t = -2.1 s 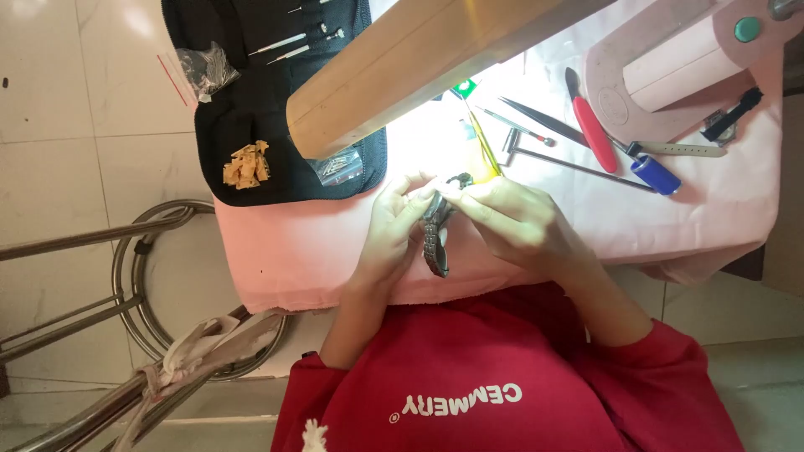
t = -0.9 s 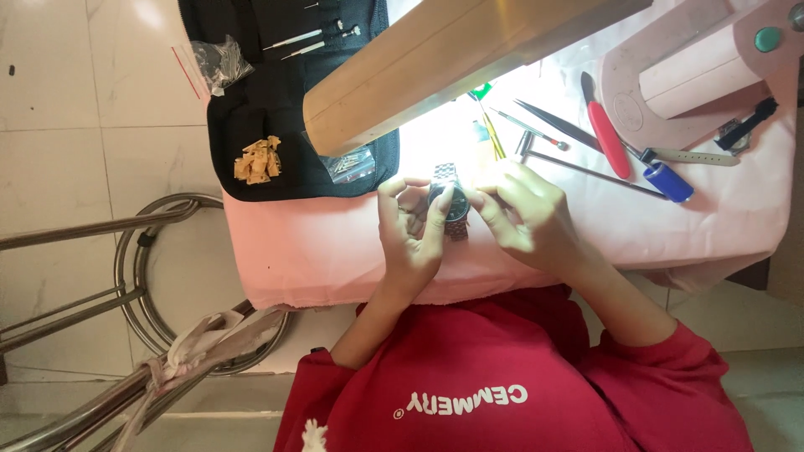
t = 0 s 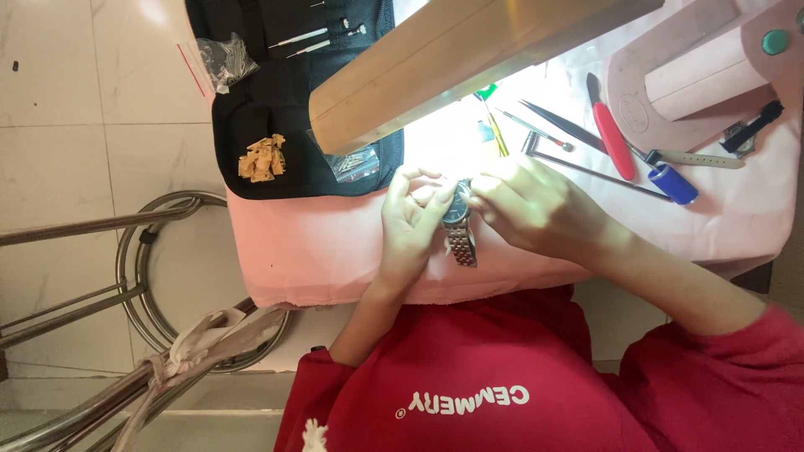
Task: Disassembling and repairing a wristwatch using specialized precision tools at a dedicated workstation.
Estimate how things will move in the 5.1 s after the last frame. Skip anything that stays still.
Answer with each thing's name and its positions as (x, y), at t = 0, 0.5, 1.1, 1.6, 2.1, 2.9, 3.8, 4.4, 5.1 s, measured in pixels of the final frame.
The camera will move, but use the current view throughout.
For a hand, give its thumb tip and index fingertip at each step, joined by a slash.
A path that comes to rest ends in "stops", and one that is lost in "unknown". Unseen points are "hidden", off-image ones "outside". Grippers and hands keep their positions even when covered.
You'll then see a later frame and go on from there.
metal wristwatch: (457, 213) (448, 197) (449, 203) stops
left hand: (445, 188)/(437, 173) (477, 227)/(456, 164) (462, 209)/(451, 177) (457, 207)/(449, 172) (454, 209)/(446, 172) (452, 206)/(445, 169) (448, 201)/(448, 173) (446, 195)/(443, 168) (446, 197)/(441, 167)

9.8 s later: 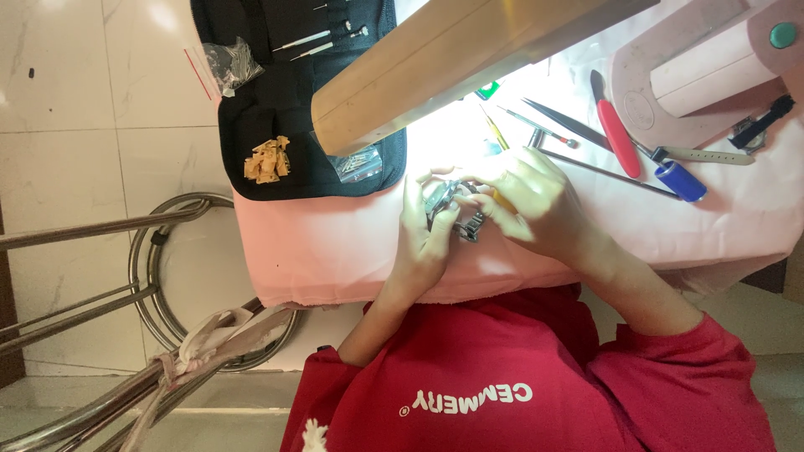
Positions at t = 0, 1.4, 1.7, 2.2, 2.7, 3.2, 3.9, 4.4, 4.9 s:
metal wristwatch: (451, 203) (450, 176) (448, 154) (444, 170) (456, 195) stops
yellow-handled case opener knife: (500, 197) (508, 179) (517, 174) (546, 155) (527, 190) (528, 184) (530, 204) stops
left hand: (445, 200)/(441, 167) (434, 156)/(448, 151) (423, 134)/(467, 156) (418, 159)/(452, 163) (424, 164)/(453, 170) (387, 169)/(408, 175) (442, 174)/(462, 189) (439, 165)/(465, 189) (440, 165)/(467, 187)
right hand: (469, 190)/(479, 180) (473, 172)/(487, 154) (490, 165)/(497, 149) (505, 146)/(522, 118) (483, 191)/(502, 151) (482, 188)/(487, 162) (484, 198)/(486, 179) (479, 197)/(476, 182) (490, 192)/(486, 192)

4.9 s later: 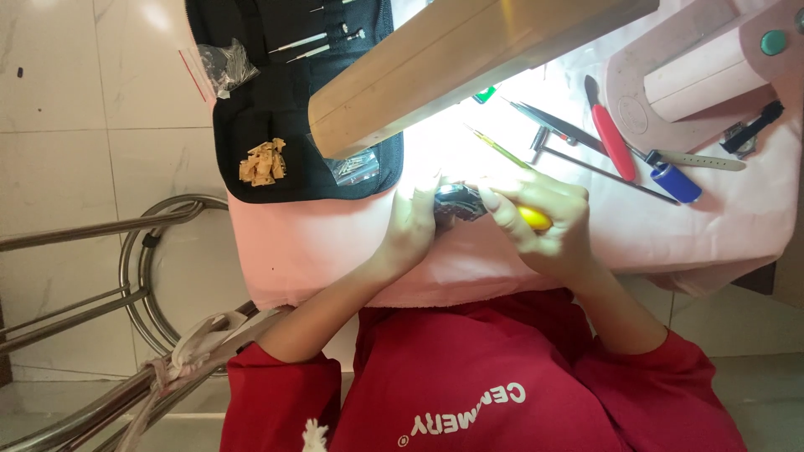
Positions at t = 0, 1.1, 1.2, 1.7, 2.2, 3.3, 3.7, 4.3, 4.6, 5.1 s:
yellow-handled case opener knife: (525, 215) (517, 203) (518, 205) (519, 211) (518, 217) (521, 221) (520, 225) (518, 227) stops
left hand: (438, 170)/(464, 192) (438, 154)/(457, 196) (439, 157)/(463, 191) (438, 163)/(462, 190) (441, 165)/(462, 192) (443, 169)/(465, 196) (444, 170)/(463, 191) (448, 174)/(464, 209) (440, 168)/(463, 202) (444, 174)/(462, 199)

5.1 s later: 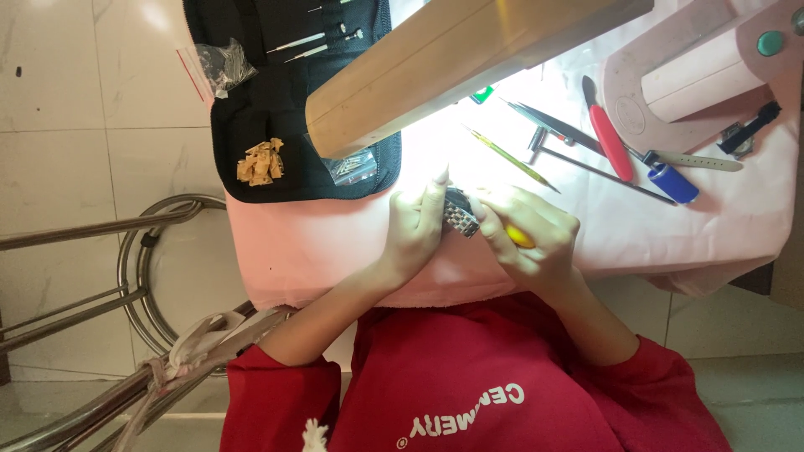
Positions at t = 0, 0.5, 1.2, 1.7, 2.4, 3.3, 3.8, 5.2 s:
metal wristwatch: (460, 212) (460, 213) (454, 212) (455, 212) (454, 209) (462, 217) (464, 208) (457, 196)
left hand: (441, 174)/(459, 199) (439, 167)/(455, 205) (427, 178)/(455, 224) (426, 178)/(459, 219) (429, 177)/(457, 219) (448, 185)/(469, 187) (447, 187)/(465, 195) (461, 202)/(471, 166)
right hand: (473, 206)/(472, 203) (477, 208)/(475, 204) (490, 202)/(484, 203) (480, 202)/(477, 200) (476, 209)/(478, 202) (469, 210)/(485, 207) (473, 201)/(486, 196) (478, 216)/(473, 187)

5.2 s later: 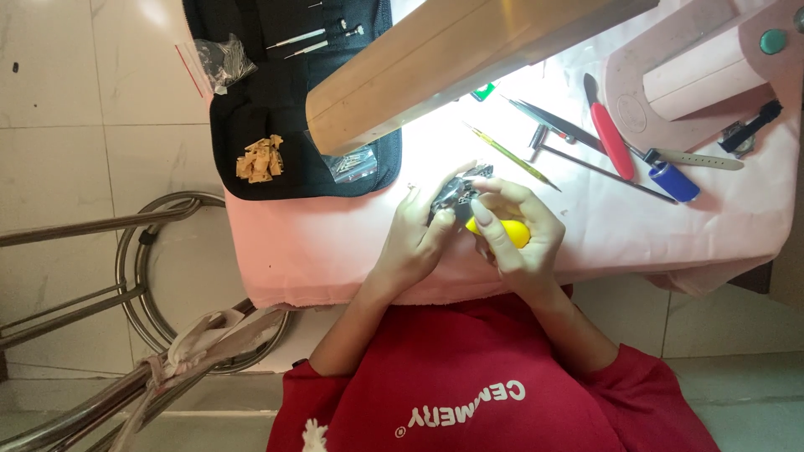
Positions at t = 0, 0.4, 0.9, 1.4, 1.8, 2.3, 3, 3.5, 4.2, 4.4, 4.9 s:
metal wristwatch: (457, 193) (458, 194) (468, 198) (485, 204) (469, 200) (456, 198) (449, 210) (453, 208) (450, 218) (429, 215) (429, 215)
yellow-handled case opener knife: (501, 231) (501, 227) (508, 230) (522, 234) (519, 229) (510, 219) (502, 212) (510, 213) (504, 228) (510, 232) (497, 240)
left hand: (461, 200)/(472, 164) (468, 197)/(481, 155) (474, 204)/(486, 175) (478, 213)/(488, 171) (477, 214)/(465, 177) (459, 203)/(465, 186) (438, 189)/(443, 180) (414, 186)/(393, 139) (436, 194)/(454, 205) (417, 194)/(439, 203) (419, 194)/(438, 214)
right hand: (478, 214)/(473, 184) (482, 209)/(464, 184) (485, 208)/(470, 189) (500, 208)/(490, 191) (497, 208)/(488, 190) (473, 210)/(494, 180) (464, 202)/(479, 174) (468, 204)/(492, 167) (466, 221)/(503, 197) (472, 224)/(501, 197) (459, 229)/(473, 199)

